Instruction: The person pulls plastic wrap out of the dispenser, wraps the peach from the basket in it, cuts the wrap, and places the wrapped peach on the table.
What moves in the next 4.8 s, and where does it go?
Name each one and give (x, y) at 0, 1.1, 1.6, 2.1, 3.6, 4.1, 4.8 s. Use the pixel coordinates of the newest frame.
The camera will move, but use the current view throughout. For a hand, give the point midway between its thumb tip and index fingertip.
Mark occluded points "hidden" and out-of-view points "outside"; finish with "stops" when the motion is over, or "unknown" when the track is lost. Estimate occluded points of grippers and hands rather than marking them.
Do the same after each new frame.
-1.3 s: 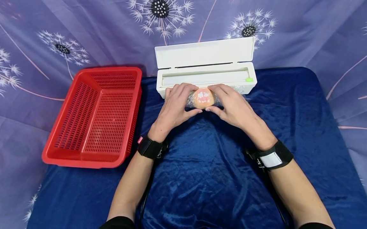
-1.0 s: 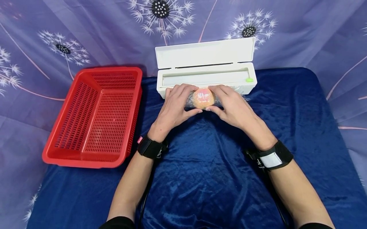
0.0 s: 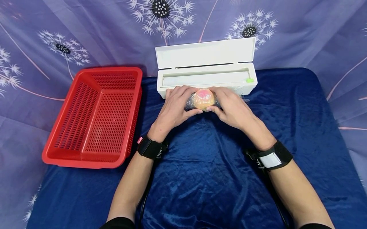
right hand: (210, 99) (210, 99) (211, 99) (212, 100) (211, 102) (237, 83) (246, 82)

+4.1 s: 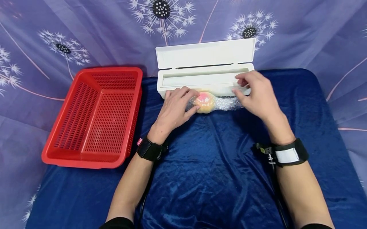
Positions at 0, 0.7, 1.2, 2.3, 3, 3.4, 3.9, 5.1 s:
yellow-pink peach: (204, 102) (204, 102) (212, 103) (222, 104) stops
green slide cutter: (250, 81) (250, 81) (250, 81) (253, 80) (253, 81) (251, 80) (247, 81) (233, 82)
left hand: (201, 101) (200, 101) (202, 100) (254, 79) (250, 80) (247, 83) (240, 83) (228, 84)
right hand: (237, 84) (246, 82) (247, 83) (254, 80) (254, 84) (253, 83) (253, 78) (253, 78)

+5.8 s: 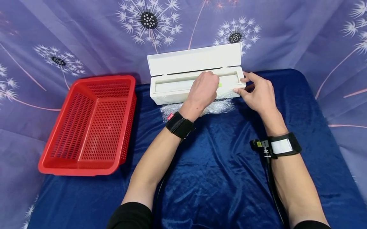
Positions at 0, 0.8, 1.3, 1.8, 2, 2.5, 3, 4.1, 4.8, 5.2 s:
green slide cutter: (220, 85) (214, 86) (213, 87) (212, 86) (212, 86) (211, 86) (210, 87) (200, 87) stops
left hand: (213, 88) (207, 89) (207, 89) (207, 89) (207, 89) (207, 90) (204, 89) (197, 91) stops

